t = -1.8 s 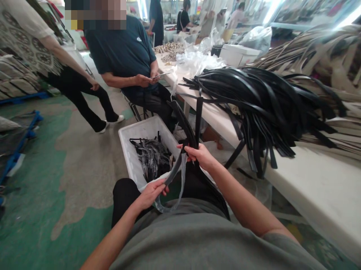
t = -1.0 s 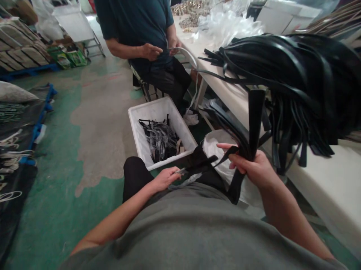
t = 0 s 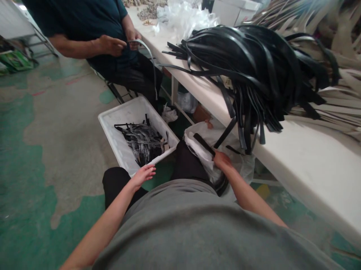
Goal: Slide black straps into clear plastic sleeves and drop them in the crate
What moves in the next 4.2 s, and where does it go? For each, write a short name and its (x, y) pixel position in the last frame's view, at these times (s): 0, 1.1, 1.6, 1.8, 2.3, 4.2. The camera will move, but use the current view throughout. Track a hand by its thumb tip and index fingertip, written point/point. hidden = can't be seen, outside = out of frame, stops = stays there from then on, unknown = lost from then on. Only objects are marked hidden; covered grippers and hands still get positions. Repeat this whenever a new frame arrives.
bunch of black straps: (213, 154) (165, 134) (157, 138) (165, 135) (174, 143) (167, 153)
clear plastic sleeve: hidden (158, 146) (151, 146) (147, 147) (134, 148) (136, 155)
left hand: (154, 167)/(154, 166) (141, 147)/(147, 145) (157, 150)/(159, 152) (147, 147)/(148, 150) (133, 144)/(134, 149) (145, 150)/(142, 153)
right hand: (213, 158)/(212, 156) (153, 145)/(155, 144) (145, 147)/(149, 145) (154, 141)/(157, 142) (170, 150)/(169, 157) (171, 155)/(169, 158)

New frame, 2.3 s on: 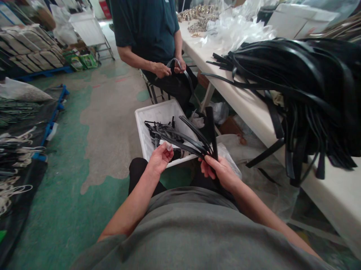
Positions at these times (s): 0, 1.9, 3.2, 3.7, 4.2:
bunch of black straps: (209, 150) (196, 158) (197, 154) (194, 162) (201, 153)
clear plastic sleeve: (168, 146) (165, 152) (168, 152) (176, 165) (180, 163)
left hand: (167, 142)/(166, 146) (174, 150)/(170, 152) (180, 150)/(179, 153) (185, 163)/(185, 167) (188, 169)/(184, 172)
right hand: (205, 156)/(200, 163) (200, 162)/(196, 164) (196, 160)/(199, 165) (197, 167)/(200, 171) (190, 150)/(191, 153)

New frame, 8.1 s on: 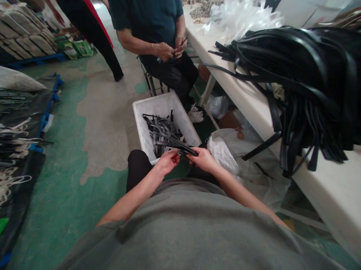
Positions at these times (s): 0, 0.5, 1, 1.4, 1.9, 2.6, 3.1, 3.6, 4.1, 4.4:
bunch of black straps: (187, 150) (202, 167) (217, 151) (205, 135) (215, 152) (227, 174) (197, 156) (235, 162) (234, 161) (231, 164)
clear plastic sleeve: (172, 152) (173, 149) (169, 173) (181, 163) (175, 169) (167, 176) (161, 126) hidden hidden hidden
black strap: hidden (176, 151) (174, 175) (181, 168) (178, 173) (174, 179) (159, 122) hidden hidden hidden
left hand: (177, 150)/(176, 152) (153, 132)/(158, 130) (160, 134)/(162, 131) (181, 157)/(186, 156) unknown
right hand: (188, 156)/(186, 155) (201, 171)/(205, 177) (209, 158)/(201, 152) (193, 137)/(189, 139) unknown

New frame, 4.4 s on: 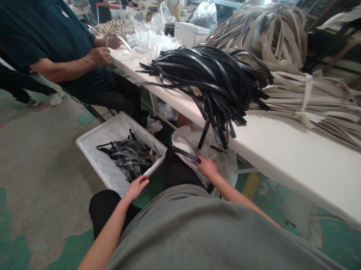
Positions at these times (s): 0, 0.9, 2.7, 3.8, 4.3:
bunch of black straps: (193, 157) (168, 192) (132, 137) (159, 157) (161, 159)
clear plastic sleeve: hidden (173, 167) (128, 165) (110, 171) (117, 173)
left hand: (149, 181)/(148, 178) (171, 165)/(171, 168) unknown
right hand: (196, 162)/(197, 161) (178, 187)/(177, 187) (119, 151)/(127, 151) (154, 160)/(158, 163) (156, 161)/(160, 164)

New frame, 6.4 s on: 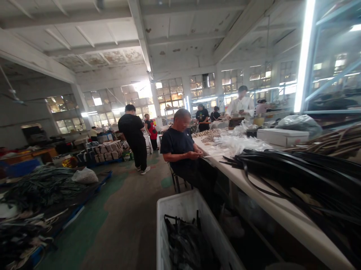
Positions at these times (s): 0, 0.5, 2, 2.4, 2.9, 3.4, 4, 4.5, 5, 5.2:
bunch of black straps: hidden outside outside outside outside outside outside (256, 254) outside outside
left hand: (187, 198)/(198, 199) outside outside outside outside outside (181, 240)/(181, 237) outside outside outside

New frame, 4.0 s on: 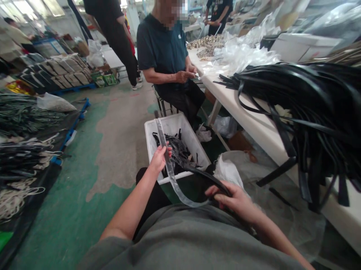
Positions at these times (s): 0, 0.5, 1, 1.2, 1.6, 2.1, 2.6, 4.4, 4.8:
bunch of black straps: (217, 184) (230, 149) (232, 159) (211, 164) (248, 178) (280, 183) (253, 184) hidden (202, 162)
clear plastic sleeve: (176, 187) (195, 194) (191, 195) (184, 195) (203, 198) (177, 177) hidden hidden hidden
black strap: (178, 192) (192, 197) (188, 200) (188, 190) (216, 192) (178, 170) hidden hidden hidden
left hand: (167, 146)/(167, 143) (188, 185)/(191, 187) (187, 184)/(188, 185) (202, 187)/(204, 181) (200, 197)/(200, 199) (184, 157)/(184, 158) (178, 152)/(177, 150) unknown
right hand: (214, 195)/(209, 192) (217, 154)/(213, 152) (217, 161)/(221, 163) (206, 171)/(210, 173) (235, 184)/(239, 184) (266, 181)/(260, 177) (248, 183)/(246, 186) unknown

